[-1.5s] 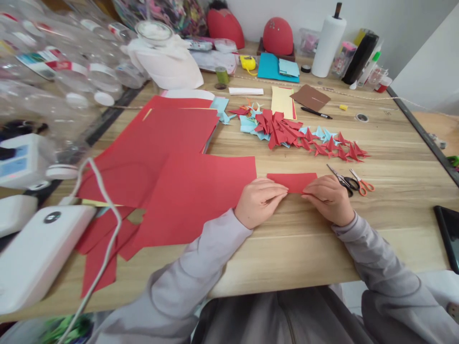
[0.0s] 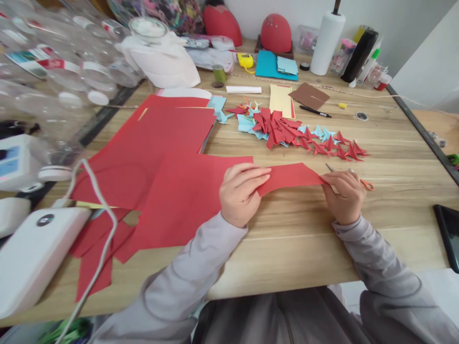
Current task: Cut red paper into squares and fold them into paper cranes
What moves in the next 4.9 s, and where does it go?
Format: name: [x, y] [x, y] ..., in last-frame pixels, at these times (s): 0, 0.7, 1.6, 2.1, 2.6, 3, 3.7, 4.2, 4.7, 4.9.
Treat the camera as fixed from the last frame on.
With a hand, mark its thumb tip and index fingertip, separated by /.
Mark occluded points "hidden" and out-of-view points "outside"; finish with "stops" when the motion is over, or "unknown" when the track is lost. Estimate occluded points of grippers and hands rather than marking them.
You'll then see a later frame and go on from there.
red paper strip: [288, 176] [291, 187] [292, 191] [293, 193] stops
left hand: [262, 180]/[273, 180] [265, 192]/[277, 193] [272, 194]/[274, 197] [300, 224]/[293, 199] [302, 230]/[289, 201] stops
right hand: [323, 179]/[318, 181] [323, 194]/[317, 195] [313, 189]/[316, 194] [311, 190]/[317, 196] [311, 191]/[318, 196] [310, 190]/[318, 196] [315, 189]/[322, 190] stops

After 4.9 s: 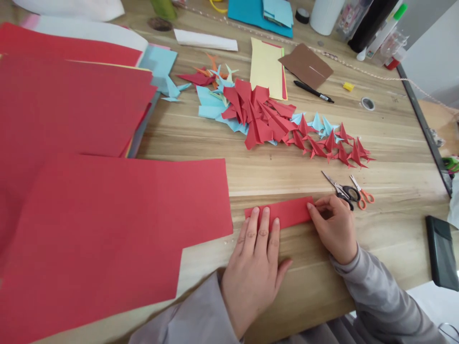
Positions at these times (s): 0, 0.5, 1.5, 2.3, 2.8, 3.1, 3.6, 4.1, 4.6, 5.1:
left hand: [290, 256]/[277, 219] [292, 257]/[277, 219] [293, 257]/[279, 219] [295, 256]/[285, 217] [294, 254]/[285, 215] [295, 254]/[284, 216] [295, 254]/[285, 217] [294, 254]/[285, 217] [294, 256]/[285, 215] [282, 257]/[270, 222]
right hand: [311, 204]/[316, 209] [310, 203]/[313, 209] [309, 205]/[308, 207] [306, 208]/[307, 204] [308, 212]/[309, 202] [291, 233]/[287, 219] [292, 232]/[287, 217] [287, 237]/[288, 217] [282, 242]/[289, 216] [281, 242]/[290, 213]

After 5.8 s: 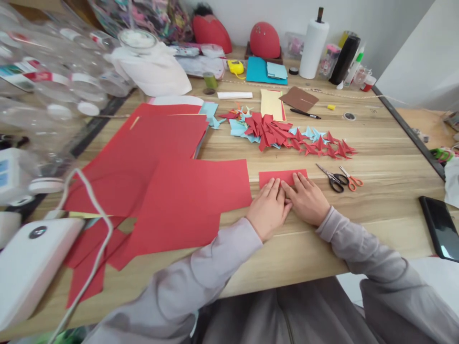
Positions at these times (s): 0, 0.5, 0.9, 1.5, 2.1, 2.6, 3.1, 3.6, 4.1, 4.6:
left hand: [290, 203]/[284, 184] [290, 202]/[283, 186] [291, 202]/[286, 184] [289, 199]/[287, 184] [270, 197]/[271, 189] [274, 187]/[276, 186] [284, 190]/[282, 190] [270, 181]/[271, 184] [268, 181]/[273, 176] [275, 185]/[280, 186]
right hand: [286, 198]/[284, 181] [307, 189]/[305, 187] [292, 191]/[289, 185] [310, 182]/[307, 185] [290, 189]/[287, 186] [289, 189]/[288, 185] [289, 188]/[282, 189] [301, 182]/[293, 182] [301, 182]/[293, 181] [296, 184]/[290, 186]

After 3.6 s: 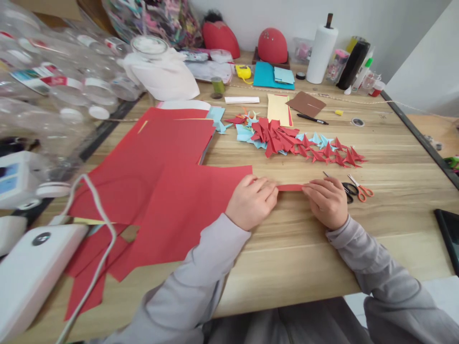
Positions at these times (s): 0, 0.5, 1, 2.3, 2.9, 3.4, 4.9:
red paper strip: [288, 188] [289, 186] [292, 189] [297, 177] [291, 191] [286, 191] [298, 195]
left hand: [277, 191]/[278, 193] [275, 191]/[280, 186] [282, 195]/[287, 196] [260, 183]/[266, 182] [291, 198]/[293, 189] [285, 186]/[282, 191] [293, 203]/[297, 198]
right hand: [308, 192]/[300, 192] [309, 191]/[301, 191] [304, 194]/[297, 195] [321, 181]/[314, 182] [303, 193]/[301, 197] [306, 189]/[311, 198] [302, 201]/[294, 204]

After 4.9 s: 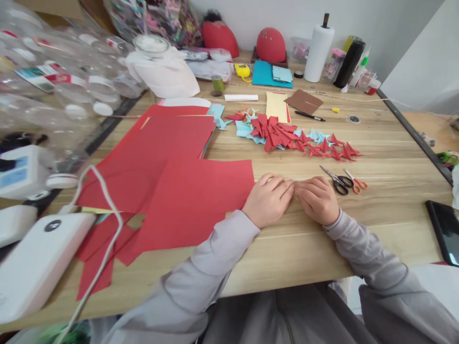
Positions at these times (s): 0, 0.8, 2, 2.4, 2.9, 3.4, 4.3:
red paper strip: [295, 186] [297, 158] [294, 199] [286, 188] [284, 183] stops
left hand: [290, 193]/[294, 189] [252, 168]/[257, 167] [299, 191]/[292, 198] [291, 184]/[282, 194] [290, 185]/[285, 189] [296, 194]/[290, 193] [294, 193]/[289, 191]
right hand: [299, 192]/[291, 194] [322, 168]/[320, 170] [302, 185]/[300, 193] [295, 196]/[296, 201] [298, 190]/[298, 197] stops

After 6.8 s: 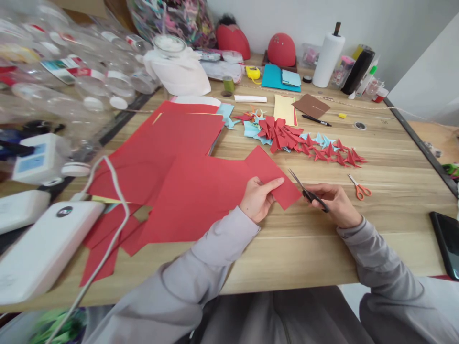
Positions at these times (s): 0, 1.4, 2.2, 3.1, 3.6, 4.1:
red paper strip: [273, 177] [272, 178] [271, 177] [273, 171] [281, 189] [262, 186]
black-handled scissors: [306, 192] [305, 197] [318, 180] [313, 179] [318, 182] [310, 190]
left hand: [287, 179]/[281, 177] [288, 180]/[282, 178] [287, 178]/[279, 178] [287, 176]/[281, 174] [306, 200]/[302, 202] [295, 183]/[292, 188]
right hand: [306, 205]/[303, 191] [301, 205]/[299, 191] [320, 187]/[318, 179] [315, 186]/[314, 177] [309, 198]/[309, 180] [303, 201]/[300, 186]

